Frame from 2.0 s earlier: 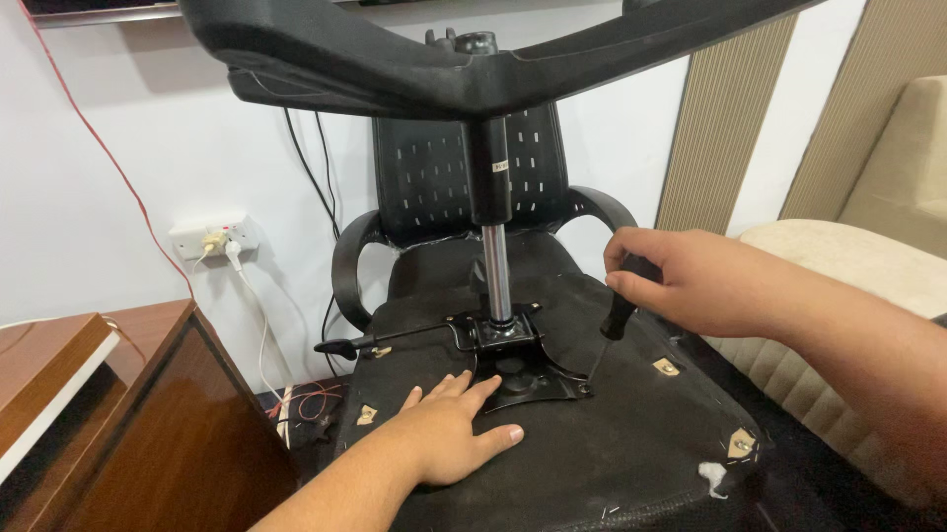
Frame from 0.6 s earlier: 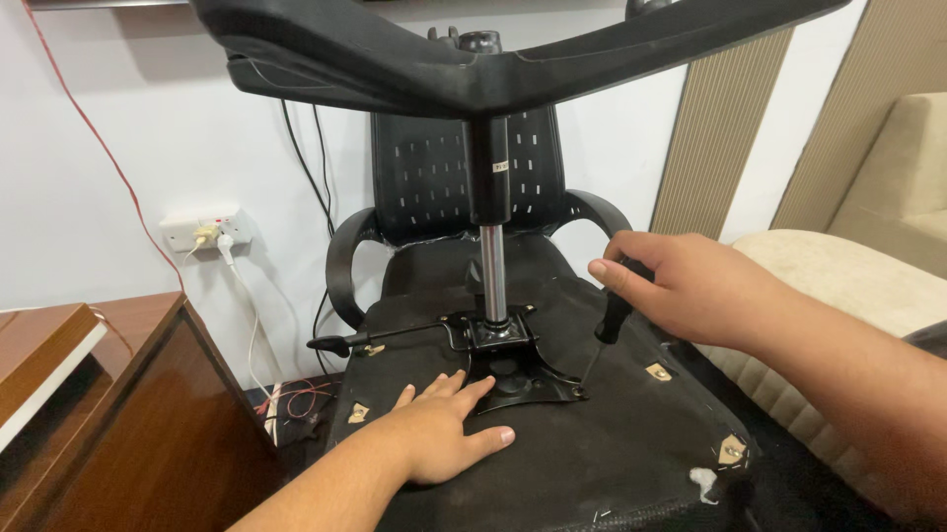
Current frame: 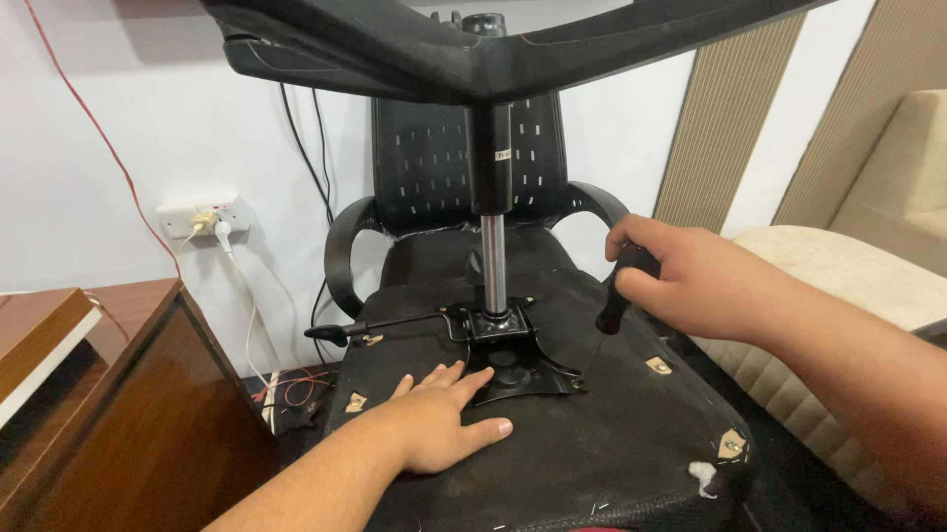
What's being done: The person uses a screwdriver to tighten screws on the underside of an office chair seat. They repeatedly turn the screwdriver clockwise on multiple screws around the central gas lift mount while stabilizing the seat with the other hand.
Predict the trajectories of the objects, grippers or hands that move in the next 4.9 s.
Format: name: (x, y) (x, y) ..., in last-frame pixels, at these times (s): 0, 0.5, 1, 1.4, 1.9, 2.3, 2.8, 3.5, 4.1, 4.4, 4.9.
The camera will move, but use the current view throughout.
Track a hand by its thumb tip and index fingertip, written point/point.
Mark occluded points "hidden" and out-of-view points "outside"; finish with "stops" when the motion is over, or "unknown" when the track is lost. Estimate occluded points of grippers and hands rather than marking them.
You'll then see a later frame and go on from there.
right hand: (624, 282)/(617, 263) (604, 272)/(616, 264) (612, 267)/(618, 262) (617, 271)/(617, 256) (620, 271)/(604, 248) (608, 270)/(610, 252) (605, 268)/(614, 262) (611, 271)/(617, 263) (600, 272)/(616, 270) (609, 274)/(606, 256) (605, 267)/(611, 264)

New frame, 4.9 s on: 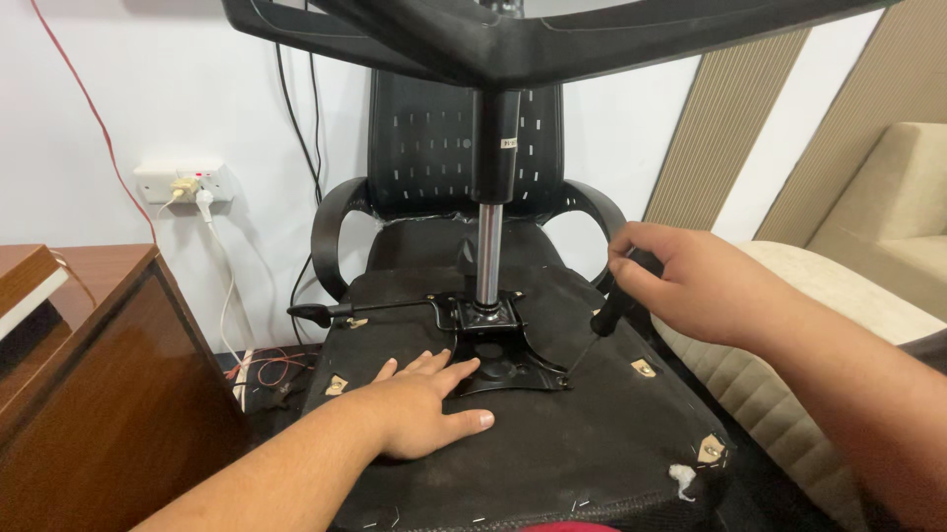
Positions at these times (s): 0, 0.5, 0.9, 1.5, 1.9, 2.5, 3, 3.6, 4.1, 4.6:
right hand: (606, 267)/(611, 264) (609, 272)/(608, 263) (621, 275)/(620, 275) (620, 276)/(616, 273) (619, 273)/(621, 279) (614, 270)/(605, 254) (605, 259)/(618, 268) (620, 268)/(623, 258) (628, 261)/(613, 246) (611, 266)/(608, 252)

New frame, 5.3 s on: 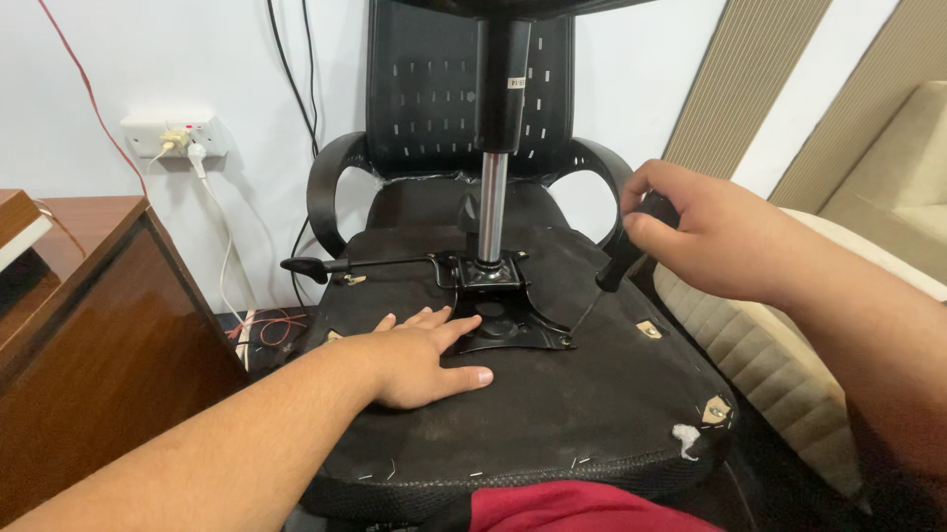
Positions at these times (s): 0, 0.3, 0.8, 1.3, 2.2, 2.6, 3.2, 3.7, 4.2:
right hand: (619, 223)/(623, 208) (626, 220)/(631, 218) (626, 222)/(615, 205) (622, 211)/(627, 218) (639, 228)/(634, 211) (632, 230)/(632, 220) (614, 216)/(623, 211) (636, 213)/(640, 220) (643, 219)/(634, 207)

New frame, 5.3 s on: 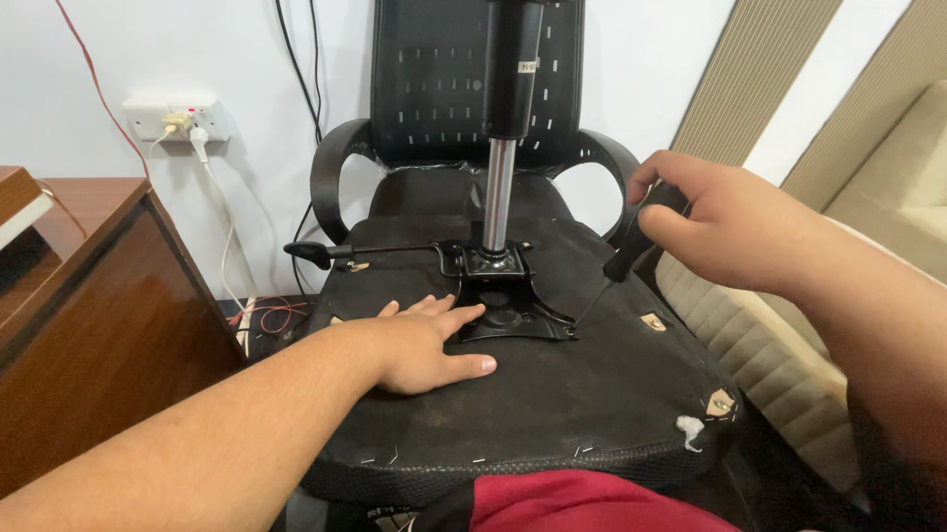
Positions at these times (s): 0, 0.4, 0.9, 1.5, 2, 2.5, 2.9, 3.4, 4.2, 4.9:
right hand: (643, 216)/(633, 201) (646, 211)/(627, 203) (639, 215)/(624, 196) (643, 213)/(637, 212) (623, 213)/(635, 200) (631, 217)/(637, 211) (649, 221)/(638, 199) (633, 217)/(643, 219) (646, 217)/(648, 219) (633, 221)/(639, 220)

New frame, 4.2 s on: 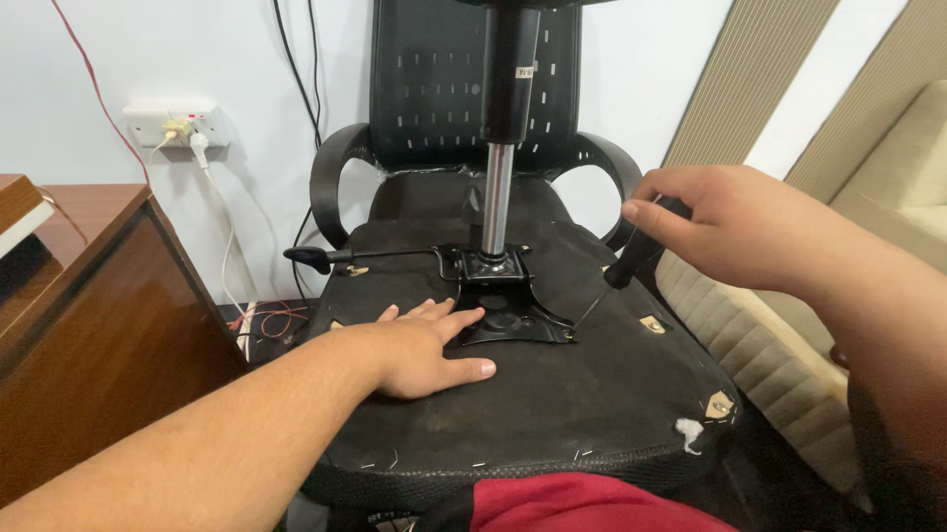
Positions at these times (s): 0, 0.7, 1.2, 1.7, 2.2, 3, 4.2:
right hand: (644, 218)/(647, 220) (632, 222)/(638, 221) (641, 223)/(624, 201) (631, 217)/(632, 216) (638, 223)/(631, 218) (645, 229)/(621, 207) (646, 224)/(619, 209)

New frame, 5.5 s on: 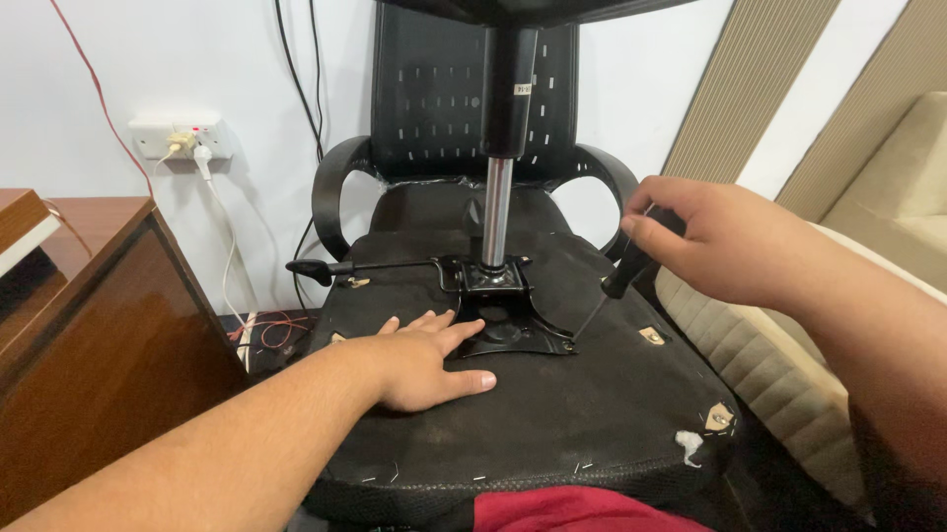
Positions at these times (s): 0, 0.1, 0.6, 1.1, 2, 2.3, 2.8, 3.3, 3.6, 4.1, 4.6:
right hand: (631, 232)/(639, 228) (634, 231)/(619, 205) (621, 220)/(631, 231) (638, 235)/(637, 229) (643, 237)/(626, 220) (638, 239)/(623, 230) (633, 235)/(610, 219) (631, 233)/(638, 232) (618, 232)/(618, 223) (621, 233)/(624, 225) (623, 234)/(614, 214)

